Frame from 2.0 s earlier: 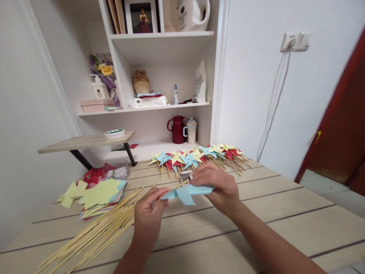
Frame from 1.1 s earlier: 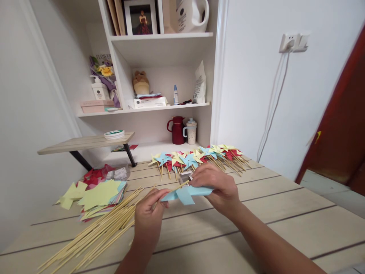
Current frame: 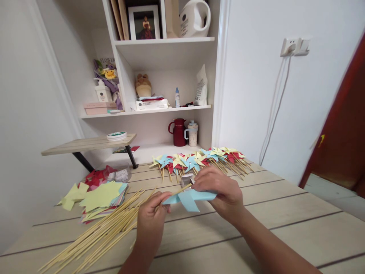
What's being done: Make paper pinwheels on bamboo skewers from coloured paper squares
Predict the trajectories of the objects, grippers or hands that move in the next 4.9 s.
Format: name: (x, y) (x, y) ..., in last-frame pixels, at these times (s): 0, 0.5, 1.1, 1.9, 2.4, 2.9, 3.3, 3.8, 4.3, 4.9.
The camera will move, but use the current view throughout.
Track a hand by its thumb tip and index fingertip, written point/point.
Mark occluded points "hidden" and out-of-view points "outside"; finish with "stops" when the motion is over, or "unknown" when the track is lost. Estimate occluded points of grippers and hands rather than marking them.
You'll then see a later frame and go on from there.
light blue paper pinwheel: (189, 196) (189, 195) (189, 195) (193, 206) (188, 185) (185, 183) (177, 188) (178, 185) (169, 190) (174, 194)
short bamboo skewer: (179, 191) (179, 192) (180, 192) (177, 203) (169, 189) (159, 184) (152, 193) (158, 191) (152, 192) (157, 199)
left hand: (167, 200)/(174, 198) (168, 201)/(173, 197) (167, 202)/(175, 197) (170, 208)/(177, 206) (163, 196)/(166, 193) (158, 186)/(161, 188) (160, 195)/(155, 196) (169, 189)/(165, 188) (166, 188)/(166, 194) (172, 193)/(170, 200)
right hand: (200, 189)/(195, 194) (200, 188)/(195, 193) (199, 190)/(195, 193) (195, 194)/(188, 190) (194, 182)/(190, 181) (187, 180)/(188, 182) (179, 188)/(180, 186) (182, 184)/(183, 184) (177, 189)/(177, 183) (176, 199)/(178, 191)

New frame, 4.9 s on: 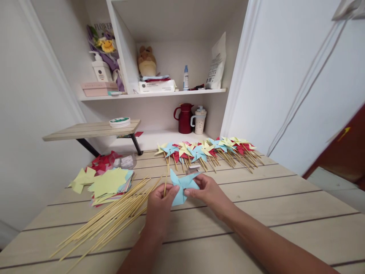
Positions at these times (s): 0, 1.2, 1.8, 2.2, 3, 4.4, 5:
light blue paper pinwheel: (182, 186) (190, 187) (207, 199) (206, 198) stops
short bamboo skewer: (165, 190) (162, 176) (179, 183) (184, 184) (191, 190) stops
left hand: (180, 186)/(177, 192) (166, 178)/(168, 173) (178, 189)/(182, 182) (179, 192)/(185, 185) (183, 200)/(192, 189) (185, 199)/(193, 194) (187, 201)/(194, 196)
right hand: (185, 193)/(186, 183) (191, 183)/(191, 184) (202, 195)/(196, 192) (207, 195)/(200, 194) (211, 191)/(203, 194) (212, 191)/(206, 192) (211, 191)/(206, 191)

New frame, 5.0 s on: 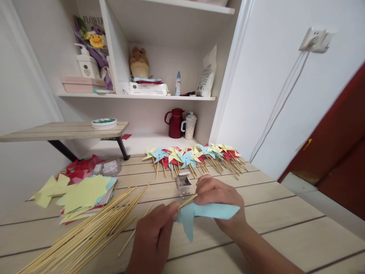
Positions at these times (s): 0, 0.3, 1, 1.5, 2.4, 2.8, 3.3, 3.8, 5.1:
left hand: (176, 216)/(184, 210) (175, 216)/(183, 211) (171, 218)/(180, 206) (172, 220)/(182, 208) (173, 215)/(185, 207) (172, 211)/(179, 203) (171, 214)/(182, 205) (171, 216)/(182, 206) (165, 218)/(176, 204)
right hand: (202, 205)/(197, 205) (202, 205)/(197, 205) (203, 204)/(197, 207) (207, 209)/(197, 208) (210, 208)/(202, 207) (203, 200)/(201, 203) (200, 200)/(198, 204) (199, 200)/(197, 203) (195, 208)/(202, 198)

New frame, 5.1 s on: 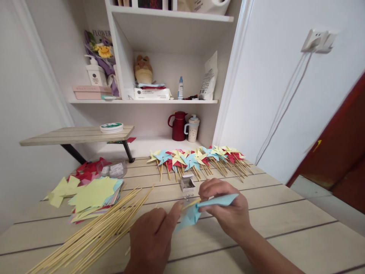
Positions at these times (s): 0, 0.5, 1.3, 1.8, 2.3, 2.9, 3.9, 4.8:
light blue paper pinwheel: (199, 207) (207, 216) (190, 192) (167, 181) (154, 178) (160, 182) (157, 182) (205, 145)
short bamboo skewer: (184, 208) (188, 216) (182, 204) (162, 199) (151, 210) (164, 212) (164, 208) (208, 163)
left hand: (170, 217)/(180, 204) (172, 225)/(182, 209) (177, 211)/(185, 202) (163, 197)/(167, 202) (153, 192)/(158, 192) (167, 196)/(168, 205) (164, 197)/(167, 205) (163, 201)/(167, 198)
right hand: (198, 208)/(205, 199) (203, 212)/(202, 208) (192, 191)/(193, 190) (196, 179)/(189, 185) (161, 226)/(155, 220) (162, 220)/(168, 228) (164, 220)/(171, 226) (204, 166)/(208, 173)

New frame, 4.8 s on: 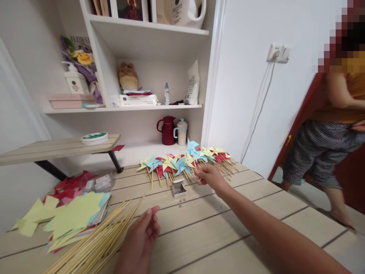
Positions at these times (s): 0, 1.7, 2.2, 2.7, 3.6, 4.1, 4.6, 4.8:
light blue paper pinwheel: (193, 149) (216, 147) (216, 151) (218, 156) stops
short bamboo skewer: (197, 167) (225, 156) (225, 159) (227, 168) stops
yellow paper square with diagonal cuts: (74, 213) (74, 213) (74, 213) (74, 213) (74, 213) (82, 213) (84, 205) (84, 201)
right hand: (193, 171)/(197, 176) (226, 163)/(228, 167) (226, 166)/(230, 169) (228, 154)/(228, 159) (153, 231)/(157, 239) (152, 231)/(158, 241) (151, 233)/(157, 241) (154, 218)/(153, 223)

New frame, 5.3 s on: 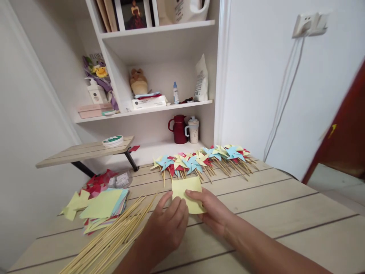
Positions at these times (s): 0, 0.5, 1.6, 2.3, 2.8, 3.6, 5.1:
yellow paper square with diagonal cuts: (188, 194) (187, 189) (174, 191) (167, 191) (168, 192) (173, 193) (186, 204)
left hand: (184, 218)/(191, 210) (161, 193)/(159, 183) (171, 197)/(175, 202) (164, 192)/(168, 185) (163, 191)/(169, 185) (171, 197)/(179, 190) (185, 210)/(191, 223)
right hand: (185, 188)/(180, 187) (188, 188)/(185, 180) (183, 196)/(184, 185) (187, 197)/(184, 179) (184, 209)/(174, 202) (181, 203)/(181, 206) (194, 177)/(184, 191)

